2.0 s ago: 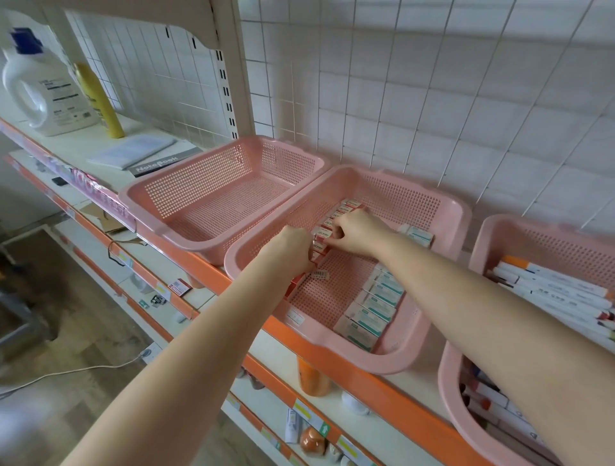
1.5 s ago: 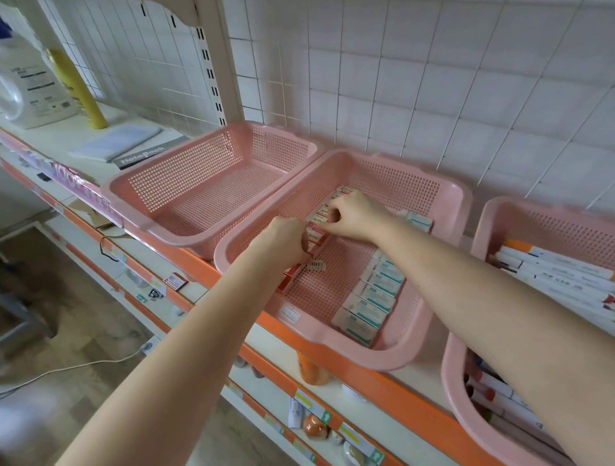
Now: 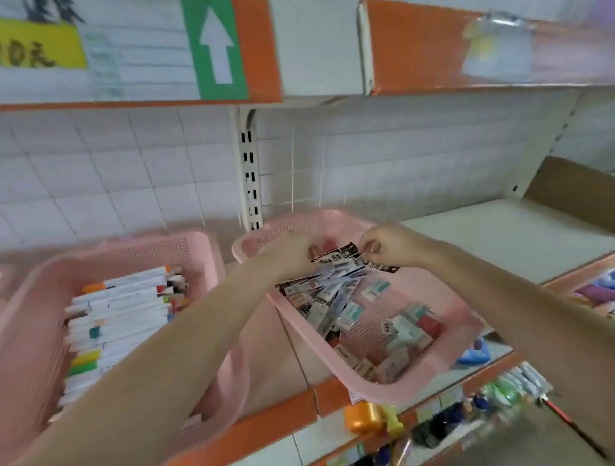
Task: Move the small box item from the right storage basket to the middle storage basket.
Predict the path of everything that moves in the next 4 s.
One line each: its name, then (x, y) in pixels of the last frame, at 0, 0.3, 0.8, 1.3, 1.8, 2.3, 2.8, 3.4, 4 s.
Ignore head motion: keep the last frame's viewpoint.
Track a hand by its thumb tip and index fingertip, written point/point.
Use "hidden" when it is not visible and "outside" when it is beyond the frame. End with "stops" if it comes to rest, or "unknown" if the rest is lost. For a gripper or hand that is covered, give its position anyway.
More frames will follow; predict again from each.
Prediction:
white and teal eraser box: (349, 315) (349, 315) (354, 312) (356, 307) (244, 241) outside outside outside outside
white and teal eraser box: (376, 288) (375, 289) (375, 290) (369, 260) (288, 238) outside outside outside outside
left hand: (326, 268)/(324, 255) (334, 304)/(337, 291) (354, 328)/(367, 307) (352, 324)/(362, 297) (251, 266)/(242, 225) outside outside outside outside
right hand: (366, 258)/(360, 255) (364, 295)/(353, 282) (377, 297)/(363, 281) (367, 272)/(361, 255) (289, 252)/(279, 230) (2, 321)/outside outside outside outside

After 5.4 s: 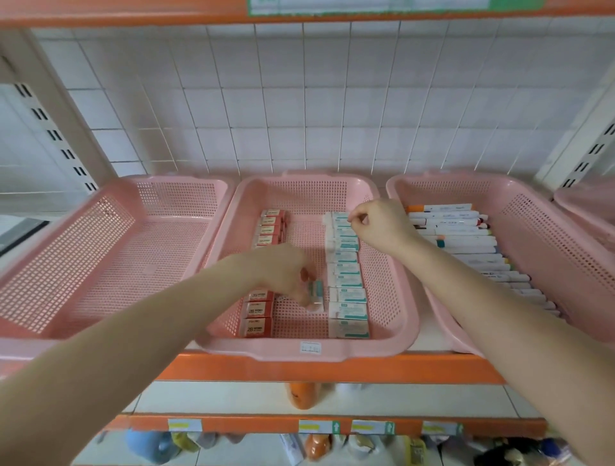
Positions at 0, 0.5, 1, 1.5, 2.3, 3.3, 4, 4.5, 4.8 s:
white and teal eraser box: (316, 293) (317, 294) (317, 272) (321, 223) (319, 226) (330, 241) (336, 251) (346, 267) (344, 269)
left hand: (315, 307)/(315, 277) (322, 300)/(320, 274) (319, 268)/(318, 261) (318, 223)/(315, 224) (315, 238)/(313, 221) (322, 249)/(326, 222) (327, 253)/(322, 236) (336, 259)/(327, 250) (325, 242)/(323, 233)
right hand: (355, 217)/(349, 223) (351, 222)/(340, 224) (345, 226)/(334, 227) (331, 237)/(324, 227) (331, 234)/(324, 216) (327, 230)/(330, 203) (370, 211)/(362, 196) (367, 209)/(360, 198) (366, 214)/(360, 203)

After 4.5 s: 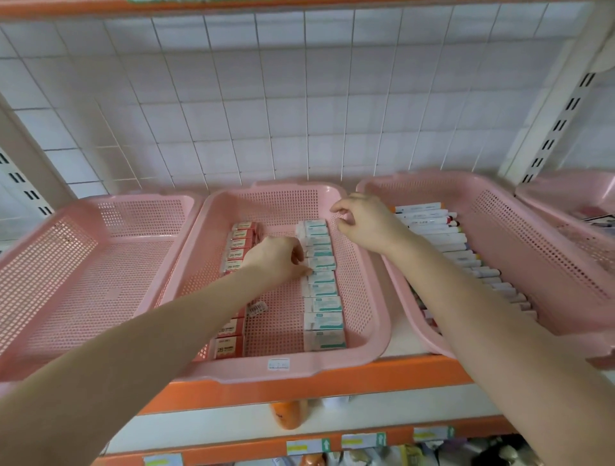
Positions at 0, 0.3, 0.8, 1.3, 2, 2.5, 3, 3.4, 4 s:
white and teal eraser box: hidden hidden hidden hidden outside outside outside (430, 179) (314, 226)
white and teal eraser box: hidden hidden hidden hidden outside outside (575, 179) (384, 186) (288, 273)
left hand: (310, 268)/(300, 260) (298, 251)/(295, 243) (434, 188)/(442, 176) outside outside outside (569, 182)/(549, 193) (378, 182)/(369, 207) (285, 263)/(285, 262)
right hand: (337, 216)/(330, 205) (337, 220)/(331, 209) (506, 206)/(495, 200) outside outside outside outside/(609, 195) (422, 189)/(439, 186) (306, 231)/(299, 220)

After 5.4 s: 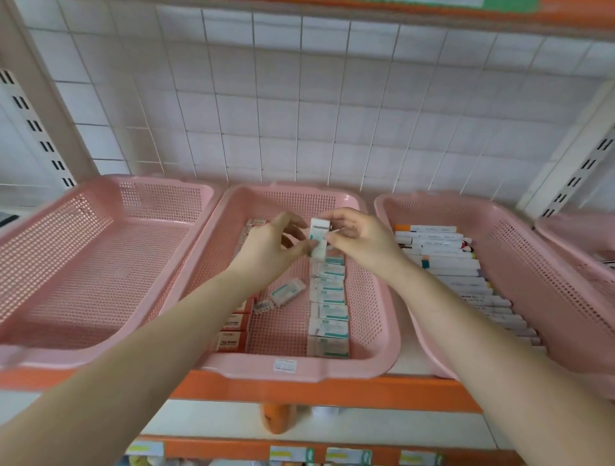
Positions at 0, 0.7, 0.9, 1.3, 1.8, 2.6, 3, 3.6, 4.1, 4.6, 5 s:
white and teal eraser box: (319, 237) (323, 286) (330, 284) stops
white and teal eraser box: (287, 291) (287, 291) (287, 291) (287, 291) (297, 282) (325, 249) (320, 244) (320, 265) (332, 299) (333, 297) (333, 283)
left hand: (317, 240)/(307, 226) (312, 283)/(308, 268) (324, 282)/(316, 262) (311, 277)/(306, 258) (300, 285)/(296, 271) (316, 255)/(321, 222) (314, 252)/(305, 234) (306, 276)/(305, 261) (319, 311)/(313, 290) (326, 304)/(316, 285) (326, 284)/(320, 252)
right hand: (326, 234)/(317, 216) (336, 245)/(323, 241) (342, 246)/(331, 240) (347, 246)/(340, 243) (324, 257)/(312, 243) (324, 234)/(321, 222) (322, 254)/(313, 232) (331, 265)/(332, 231) (344, 246)/(335, 236) (341, 248)/(333, 242) (350, 238)/(342, 229)

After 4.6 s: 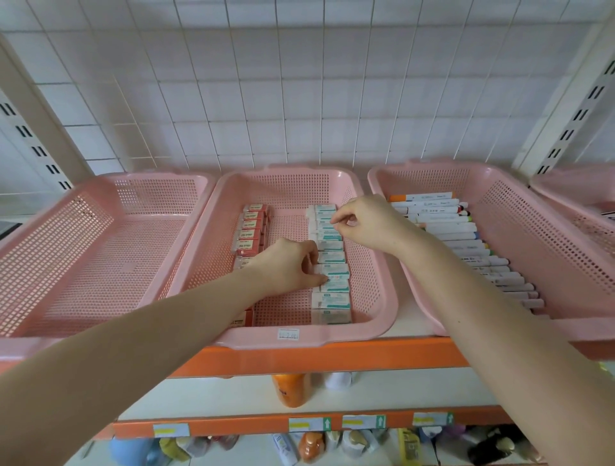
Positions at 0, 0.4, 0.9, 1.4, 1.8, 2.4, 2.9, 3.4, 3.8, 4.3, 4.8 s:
white and teal eraser box: (332, 270) (331, 256) hidden hidden hidden hidden hidden hidden hidden hidden hidden
white and teal eraser box: hidden hidden hidden hidden outside outside outside outside outside outside (383, 191)
red and cream eraser box: hidden hidden hidden hidden hidden hidden (601, 247) outside outside (492, 170) (285, 235)
left hand: (327, 277)/(315, 261) (324, 258)/(316, 229) (583, 225)/(561, 198) outside outside (604, 236)/(601, 223) outside (613, 246)/(614, 239) outside (497, 179)/(501, 158) (299, 247)/(291, 220)
right hand: (336, 222)/(329, 218) (344, 211)/(336, 204) outside outside outside outside outside/(609, 252) outside outside (612, 176)/outside (388, 194)/(386, 177)

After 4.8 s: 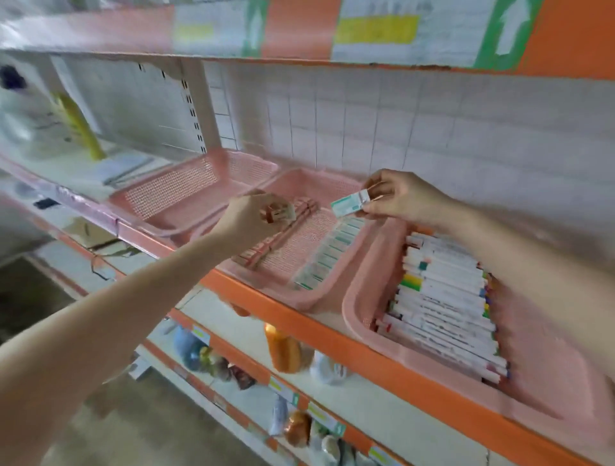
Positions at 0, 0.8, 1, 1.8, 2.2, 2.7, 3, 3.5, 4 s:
white and teal eraser box: (350, 203) (295, 219) (294, 232) (301, 234) (309, 267) stops
red and cream eraser box: (279, 213) (285, 259) (285, 259) (285, 259) (285, 260) (285, 261) (287, 256) (294, 214) (290, 216)
left hand: (284, 225)/(288, 205) (276, 224)/(280, 217) (285, 220)/(291, 201) (291, 239)/(297, 221) (301, 273)/(304, 253) (289, 258)/(290, 242) (284, 260)/(285, 251) (291, 226)/(288, 200) (289, 224)/(290, 201)
right hand: (366, 210)/(364, 194) (300, 213)/(292, 200) (295, 222)/(291, 205) (295, 225)/(295, 209) (307, 232)/(298, 225) (308, 233)/(299, 230) (306, 238)/(296, 234) (294, 214)/(291, 213) (289, 224)/(289, 207)

